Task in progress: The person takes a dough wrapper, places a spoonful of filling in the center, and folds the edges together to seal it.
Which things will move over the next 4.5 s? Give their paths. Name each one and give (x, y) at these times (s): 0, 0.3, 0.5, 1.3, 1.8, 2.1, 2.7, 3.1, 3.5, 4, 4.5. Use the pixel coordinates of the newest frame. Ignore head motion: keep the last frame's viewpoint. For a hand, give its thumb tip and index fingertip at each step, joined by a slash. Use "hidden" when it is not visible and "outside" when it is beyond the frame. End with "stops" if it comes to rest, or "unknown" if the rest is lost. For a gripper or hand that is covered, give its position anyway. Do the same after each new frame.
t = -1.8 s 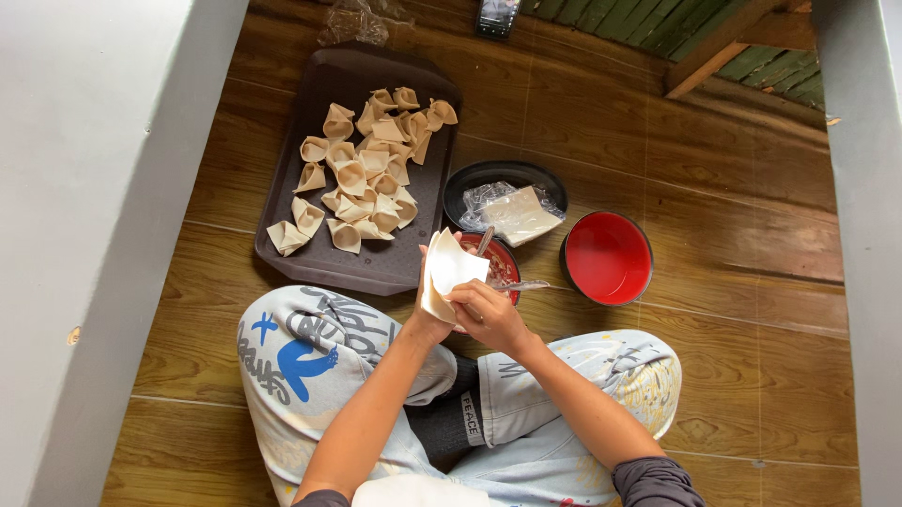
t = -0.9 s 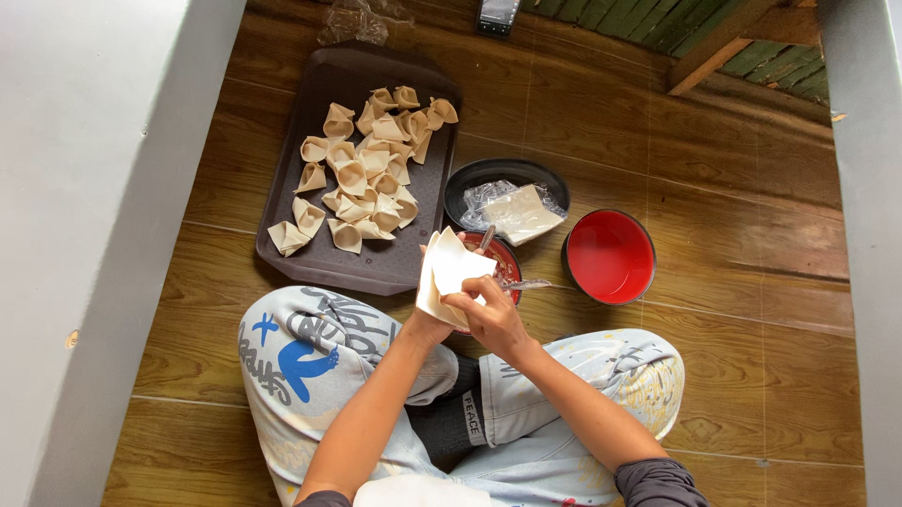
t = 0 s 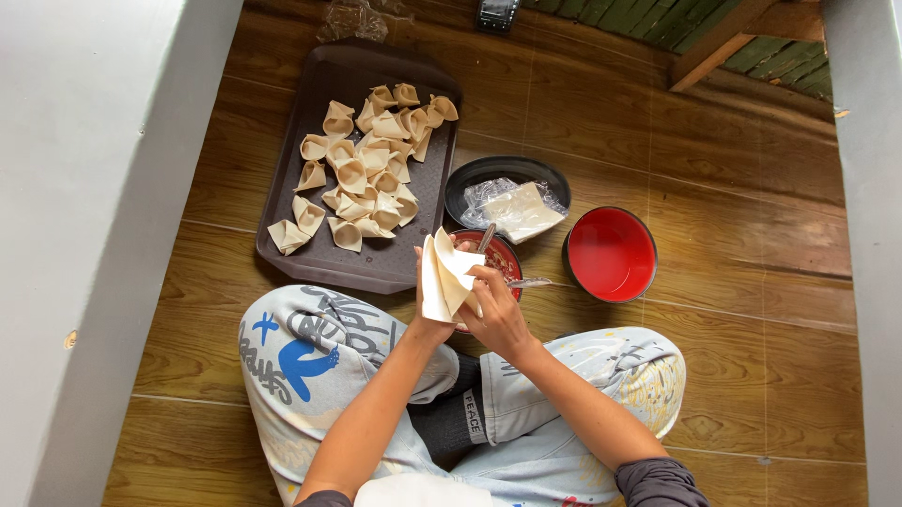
square dough wrapper: (459, 269) (456, 268) (459, 267) (457, 279) (452, 276) (455, 270) (462, 272) (465, 272) (466, 271) (479, 264) (484, 249)
left hand: (417, 250)/(453, 239) (418, 254)/(452, 244) (417, 250)/(451, 239) (418, 258)/(436, 238) (416, 263)/(427, 243) (411, 263)/(430, 243) (420, 256)/(450, 244) (422, 253)/(455, 243) (424, 253)/(459, 243) (423, 251)/(464, 240) (429, 249)/(453, 228)
right hand: (459, 302)/(465, 280) (468, 301)/(457, 294) (466, 301)/(463, 278) (474, 292)/(472, 282) (460, 307)/(455, 292) (456, 307)/(453, 285) (452, 307)/(448, 288) (450, 307)/(455, 276) (448, 310)/(449, 288) (444, 311)/(454, 263) (459, 301)/(454, 275)

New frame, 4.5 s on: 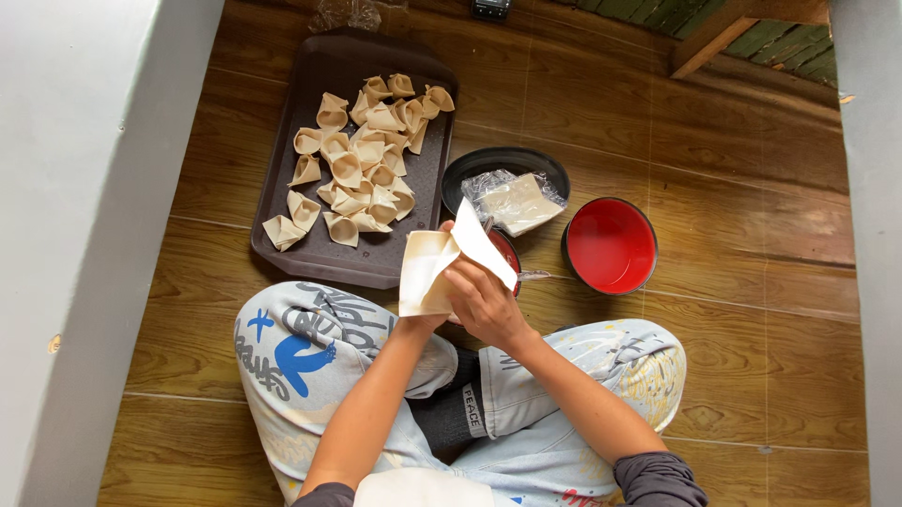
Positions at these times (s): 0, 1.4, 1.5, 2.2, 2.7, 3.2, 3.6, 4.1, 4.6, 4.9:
square dough wrapper: (481, 245) (575, 209) (603, 206) (483, 246) (462, 273) (458, 266) (461, 268) (433, 245) (455, 252) (456, 254)
thin stack of dough wrappers: (424, 273) (480, 290) (498, 257) (510, 191) stops
left hand: (426, 246)/(449, 224) (491, 243)/(488, 251) (513, 214)/(497, 214) (447, 223)/(493, 218) (414, 233)/(465, 214) (443, 232)/(487, 220) (442, 236)/(485, 221) (382, 224)/(429, 199) (394, 223)/(456, 198) (405, 227)/(449, 200)
right hand: (456, 298)/(451, 271) (609, 210)/(610, 197) (633, 211)/(634, 194) (514, 267)/(509, 247) (579, 255)/(590, 253) (450, 292)/(451, 249) (449, 291)/(458, 241) (459, 310)/(447, 271) (578, 248)/(589, 251) (564, 227)/(578, 209)

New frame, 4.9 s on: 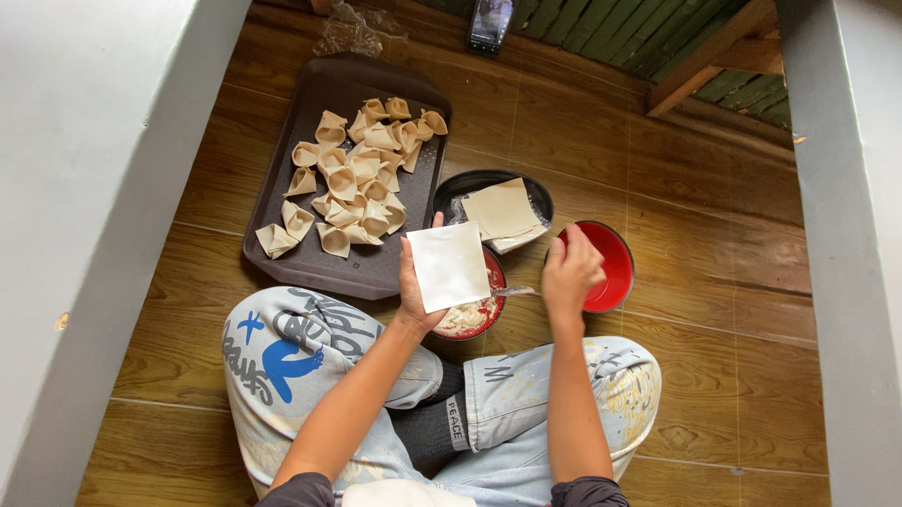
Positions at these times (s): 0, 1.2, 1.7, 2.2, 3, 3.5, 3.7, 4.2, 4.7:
square dough wrapper: (448, 266) (427, 262) (411, 269) (427, 265) (441, 261) (448, 270) (460, 265) (462, 265) (419, 239)
left hand: (401, 237)/(443, 214) (417, 238)/(442, 214) (402, 238)/(434, 220) (407, 247)/(438, 233) (400, 236)/(448, 215) (418, 250)/(466, 229) (435, 248)/(480, 241) (441, 248)/(481, 244) (391, 222)/(428, 204)
right hand: (551, 246)/(565, 231) (434, 279)/(460, 239) (432, 318)/(443, 257) (455, 287)/(457, 281) (482, 297)/(481, 271) (441, 319)/(447, 271) (444, 310)/(455, 261) (443, 312)/(450, 264) (506, 283)/(520, 260)

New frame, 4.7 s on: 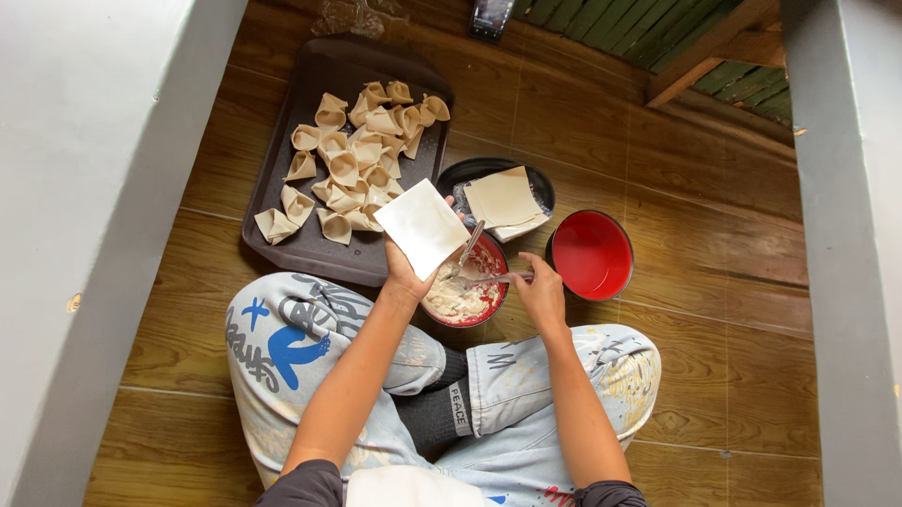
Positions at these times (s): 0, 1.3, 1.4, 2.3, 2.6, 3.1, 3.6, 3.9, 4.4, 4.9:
metal fork: (496, 277) (485, 277) (485, 276) (493, 274) (493, 274) (489, 265) (482, 274) (486, 277) (502, 273) (515, 263)
right hand: (508, 274)/(522, 251) (493, 266)/(485, 259) (497, 266)/(490, 258) (512, 261)/(506, 256) (512, 261)/(506, 256) (509, 258)/(502, 253) (495, 264)/(487, 256) (502, 264)/(493, 260) (524, 258)/(514, 257) (541, 250)/(533, 248)

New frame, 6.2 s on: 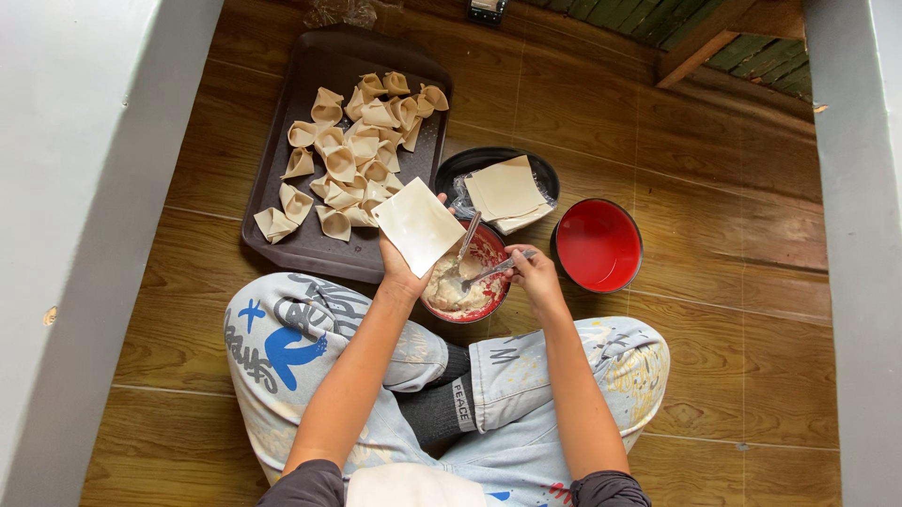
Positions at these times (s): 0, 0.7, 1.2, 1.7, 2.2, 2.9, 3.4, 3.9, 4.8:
square dough wrapper: (419, 227) (440, 236) (461, 247) (454, 237) (414, 216) (417, 217) (462, 245) (462, 245) (434, 238)
metal fork: (496, 268) (538, 250) (480, 275) (517, 255) (484, 291) (501, 296) (495, 277) (504, 287) (500, 317)
left hand: (390, 209)/(424, 189) (424, 220)/(453, 203) (441, 234)/(464, 226) (431, 231)/(456, 221) (390, 212)/(415, 193) (393, 211)/(418, 194) (440, 228)/(470, 223) (438, 228)/(471, 223) (406, 227)/(435, 214)
right hand: (515, 251)/(507, 250) (586, 255)/(577, 246) (501, 310)/(495, 307) (566, 273)/(562, 262) (516, 288)/(509, 284) (537, 290)/(526, 284) (518, 311)/(511, 307) (531, 309)/(524, 305) (515, 311)/(521, 293)

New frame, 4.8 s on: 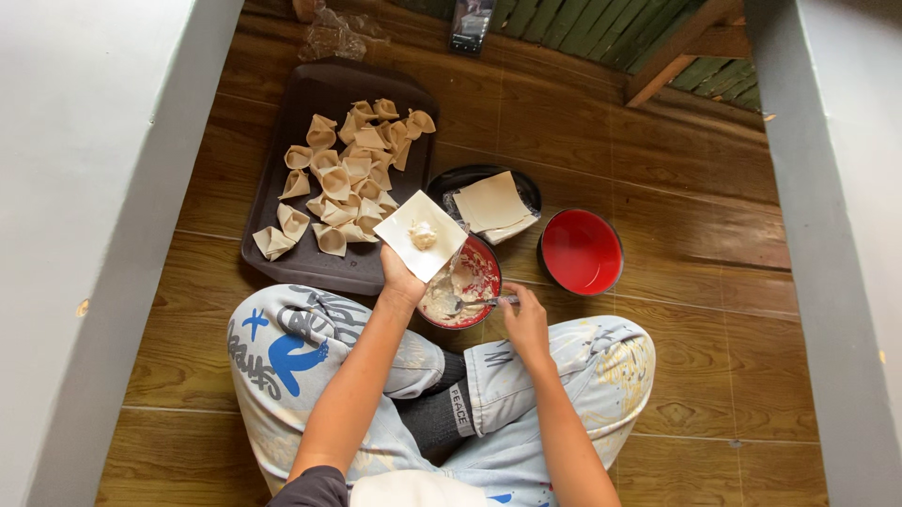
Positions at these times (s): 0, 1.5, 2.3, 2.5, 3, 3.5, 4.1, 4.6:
square dough wrapper: (421, 235) (434, 291) (456, 397) (453, 391) (449, 345) (433, 262) (447, 271) (458, 273)
metal fork: (486, 301) (524, 395) (524, 395) (524, 395) (524, 395) (524, 395) (524, 395) hidden
left hand: (395, 225)/(422, 212) (414, 276)/(439, 263) (419, 366)/(453, 355) (412, 357)/(451, 348) (400, 323)/(451, 314) (393, 237)/(440, 232) (401, 234)/(458, 240) (425, 241)/(469, 243)
right hand: (501, 300)/(506, 284) (538, 245)/(530, 234) (566, 108)/(524, 81) (603, 45)/(543, 19) (525, 307)/(505, 284) (466, 320)/(469, 289) (489, 324)/(476, 274) (488, 293)/(484, 286)

